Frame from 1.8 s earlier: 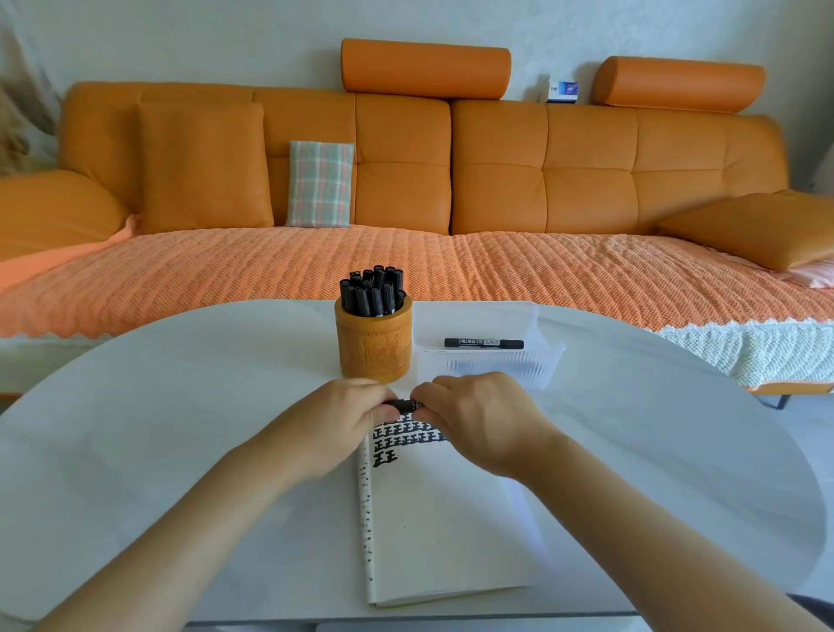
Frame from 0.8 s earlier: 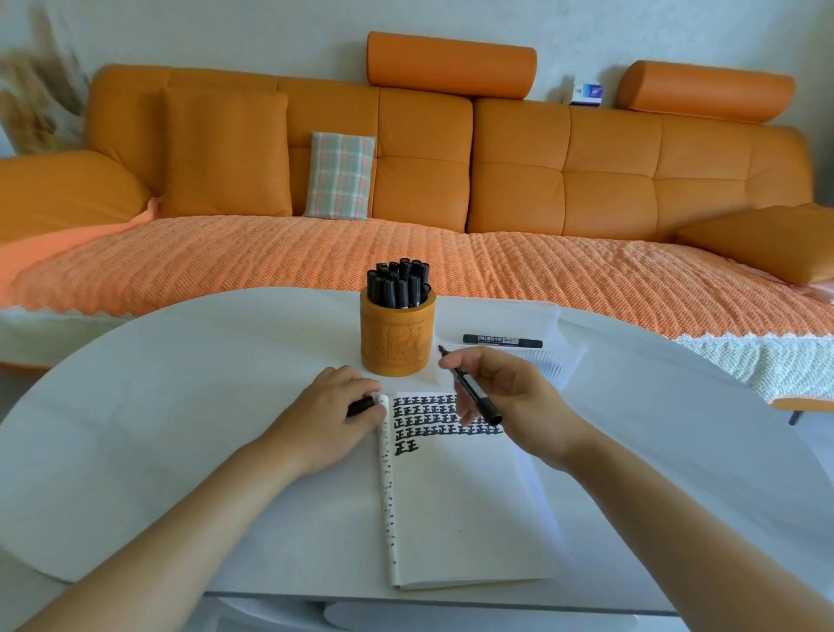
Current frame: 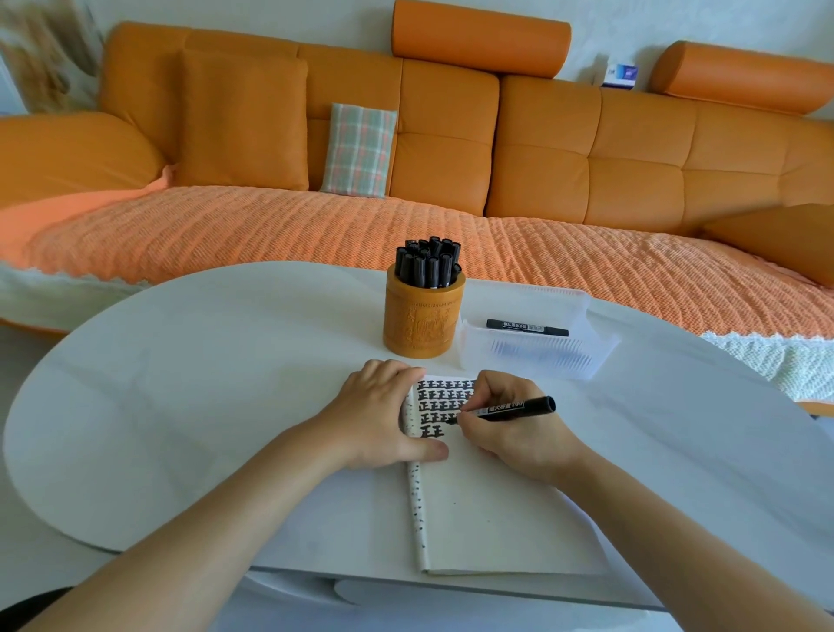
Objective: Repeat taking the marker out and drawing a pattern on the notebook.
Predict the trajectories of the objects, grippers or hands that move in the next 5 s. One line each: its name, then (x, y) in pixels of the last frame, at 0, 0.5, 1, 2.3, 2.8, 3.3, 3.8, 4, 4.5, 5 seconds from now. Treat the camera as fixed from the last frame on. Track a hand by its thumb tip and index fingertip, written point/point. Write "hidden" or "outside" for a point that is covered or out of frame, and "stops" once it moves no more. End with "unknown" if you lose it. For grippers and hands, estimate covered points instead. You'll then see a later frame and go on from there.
black marker: (504, 412) (500, 420) (506, 419) (511, 391) (491, 374) (468, 381) (457, 388) (453, 384) (456, 348) (488, 227)
left hand: (447, 451)/(429, 366) (448, 453)/(430, 366) (450, 452)/(431, 366) (399, 385)/(402, 347) (398, 365)/(407, 356) (418, 379)/(429, 371) (430, 383)/(437, 382) (430, 382)/(429, 386) (438, 341)/(446, 329) (417, 292)/(381, 244)
right hand: (461, 419)/(475, 420) (459, 427)/(472, 427) (463, 428)/(476, 429) (497, 384)/(467, 357) (485, 382)/(481, 364) (478, 386)/(468, 372) (469, 391)/(464, 384) (465, 384)/(456, 379) (469, 350)/(451, 348) (492, 220)/(489, 208)

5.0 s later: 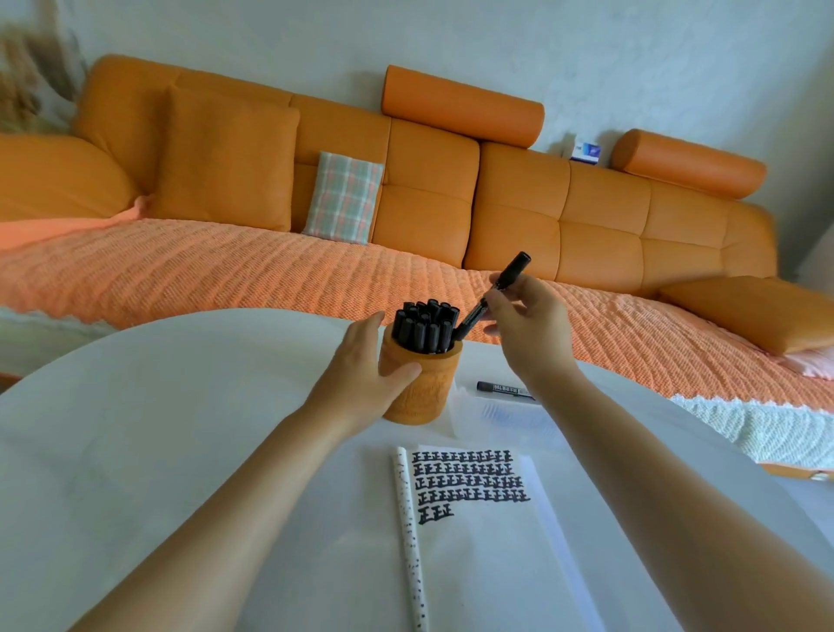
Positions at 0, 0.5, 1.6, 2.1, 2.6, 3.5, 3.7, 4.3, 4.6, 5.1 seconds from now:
black marker: (491, 297) (476, 312) (451, 315) (453, 318) hidden hidden hidden hidden hidden hidden
black marker: (509, 391) (509, 391) (509, 391) (509, 391) (509, 391) (488, 387) (505, 357) (482, 410) (458, 444) (450, 460)
left hand: (417, 359)/(379, 305) (430, 354)/(413, 306) (433, 350)/(406, 293) (443, 339)/(411, 288) (455, 332)/(439, 288) (450, 314)/(451, 283) (451, 314)/(450, 283) (462, 422)/(464, 407) (465, 457)/(465, 444) (463, 468)/(447, 480)
right hand: (496, 292)/(493, 280) (467, 319)/(474, 301) (459, 305)/(455, 298) (461, 313)/(457, 312) (472, 329)/(457, 285) (490, 386)/(487, 382) (499, 342)/(499, 337) (536, 423)/(533, 414) (494, 460)/(478, 449) (491, 469)/(498, 477)

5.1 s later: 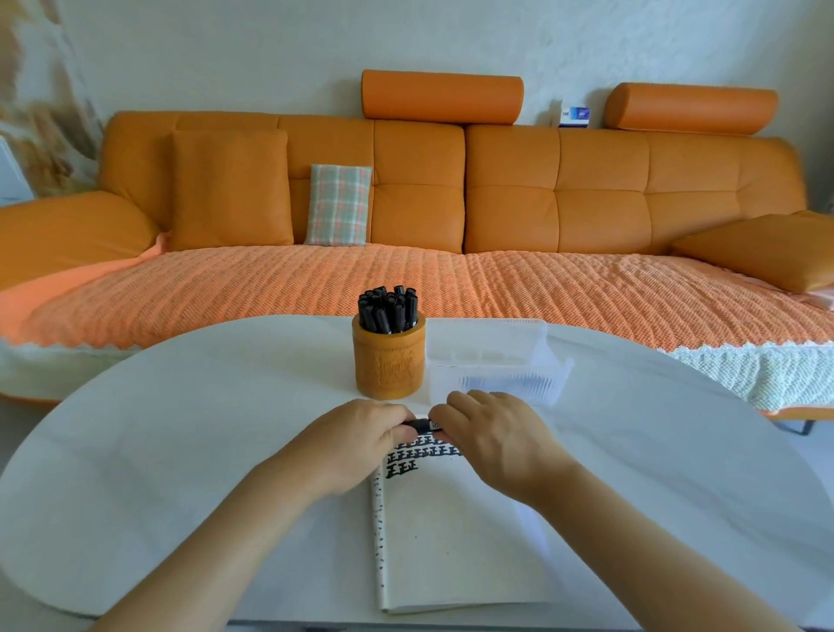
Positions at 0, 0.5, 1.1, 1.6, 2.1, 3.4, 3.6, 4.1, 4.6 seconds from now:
black marker: (425, 426) (413, 427) (427, 404) (447, 430) (450, 451) (451, 460) (452, 463) (456, 442) (440, 433)
left hand: (416, 426)/(404, 438) (407, 428)/(398, 437) (356, 428)/(360, 424) (400, 453)/(383, 400) (415, 487)/(394, 408) (417, 486)/(397, 407) (417, 485)/(397, 409) (410, 465)/(394, 402) (350, 428)/(344, 422)
right hand: (442, 425)/(452, 432) (427, 425)/(441, 435) (454, 408)/(438, 413) (441, 422)/(437, 413) (432, 453)/(444, 453) (431, 464)/(446, 465) (429, 469)/(442, 469) (435, 440)/(441, 437) (446, 409)/(428, 406)

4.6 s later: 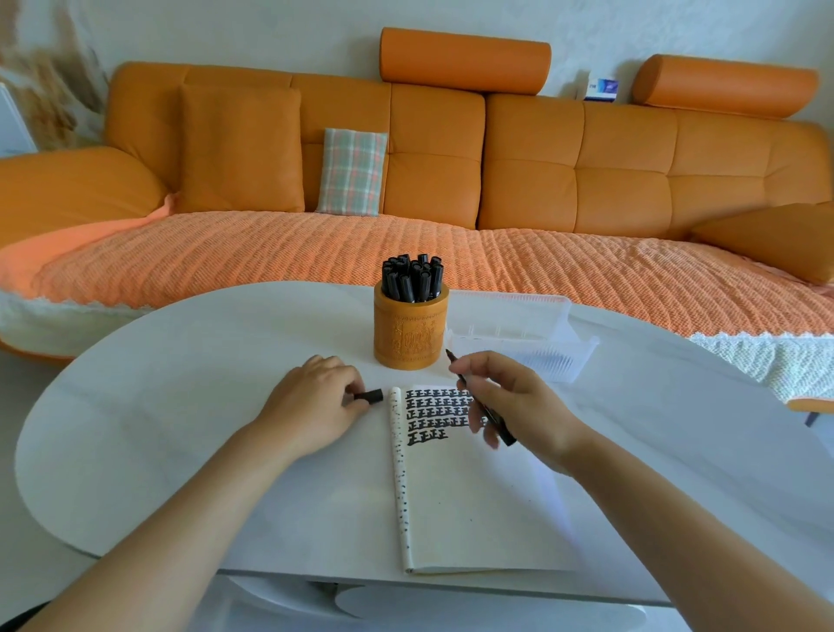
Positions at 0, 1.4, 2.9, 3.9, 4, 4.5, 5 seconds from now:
black marker: (481, 399) (444, 395) (432, 269) hidden hidden hidden hidden
black marker: (518, 360) (518, 360) hidden (485, 313) (477, 292) (473, 365) (466, 379)
left hand: (370, 395)/(365, 389) (424, 396)/(424, 393) (425, 272)/(418, 230) (448, 277)/(447, 239) (452, 275)/(453, 250) (464, 374)/(462, 355) (428, 382)/(426, 372)
right hand: (471, 380)/(453, 376) (449, 393)/(450, 410) (439, 265)/(429, 239) (475, 298)/(471, 300) (475, 287)/(466, 287) (478, 375)/(470, 297) (484, 390)/(484, 372)

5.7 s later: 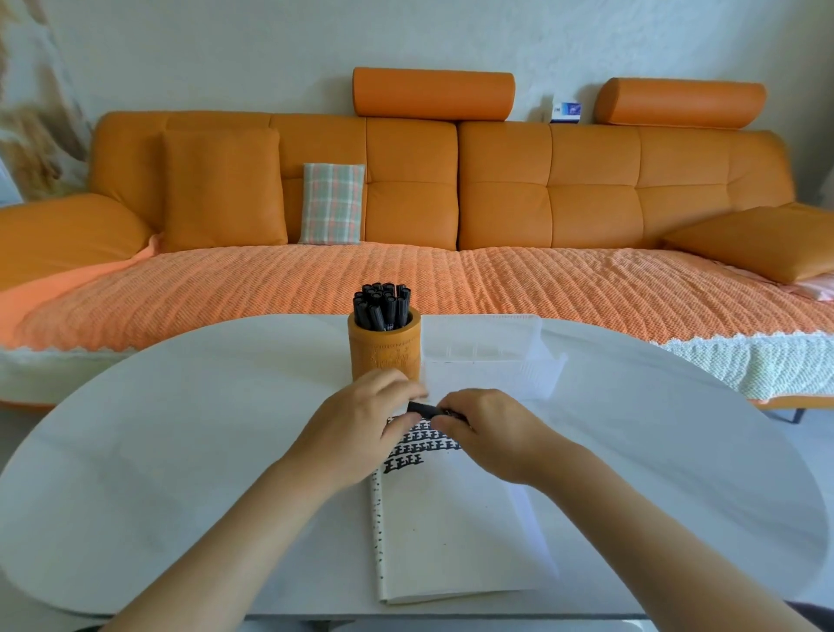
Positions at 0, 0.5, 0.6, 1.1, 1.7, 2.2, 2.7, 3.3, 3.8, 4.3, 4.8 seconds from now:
black marker: (433, 412) (424, 418) (424, 417) (420, 416) (415, 424) (451, 410) (466, 417) (474, 441) (471, 446) stops
left hand: (419, 416)/(426, 393) (421, 420)/(411, 423) (422, 420)/(409, 432) (416, 417)/(402, 427) (409, 426)/(392, 443) (355, 419)/(362, 413) (364, 421)/(373, 403) (411, 480)/(391, 402) stops
right hand: (435, 414)/(450, 432) (431, 421)/(441, 424) (432, 417)/(441, 419) (424, 417)/(445, 432) (419, 425)/(433, 433) (457, 411)/(428, 382) (433, 427)/(424, 418) (438, 447)/(451, 449) (437, 454)/(454, 455) (440, 456)/(455, 457) (436, 460)/(450, 464)

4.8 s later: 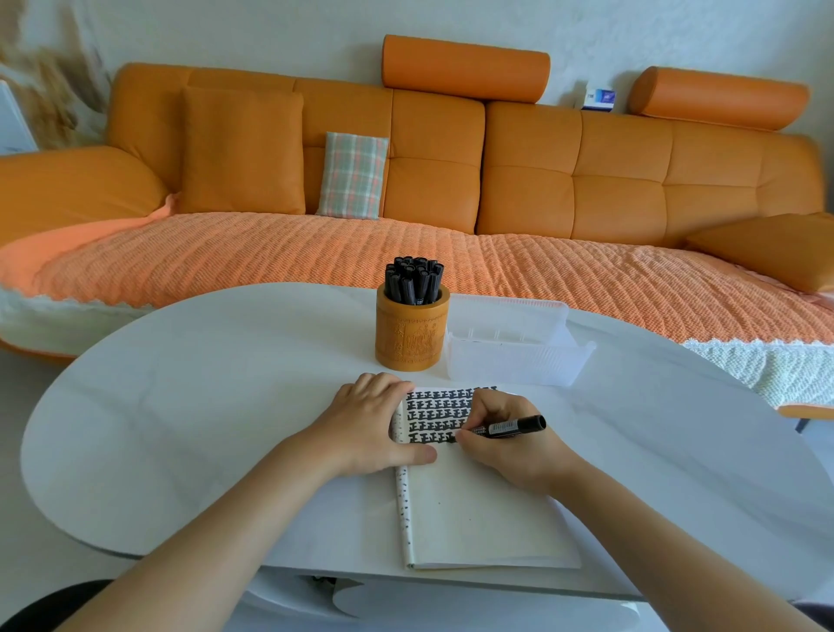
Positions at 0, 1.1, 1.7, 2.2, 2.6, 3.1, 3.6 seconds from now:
black marker: (500, 429) (478, 398) (446, 396) (435, 401) (437, 397) (474, 309) (455, 255)
left hand: (436, 451)/(418, 378) (368, 410)/(363, 402) (396, 396)/(402, 390) (414, 400)/(422, 395) (421, 393)/(417, 396) (401, 274)/(405, 250) (411, 296)/(391, 252)
right hand: (462, 436)/(476, 440) (476, 390)/(463, 391) (463, 401)/(448, 388) (454, 400)/(445, 396) (450, 397)/(446, 422) (475, 301)/(466, 297) (453, 257)/(455, 248)

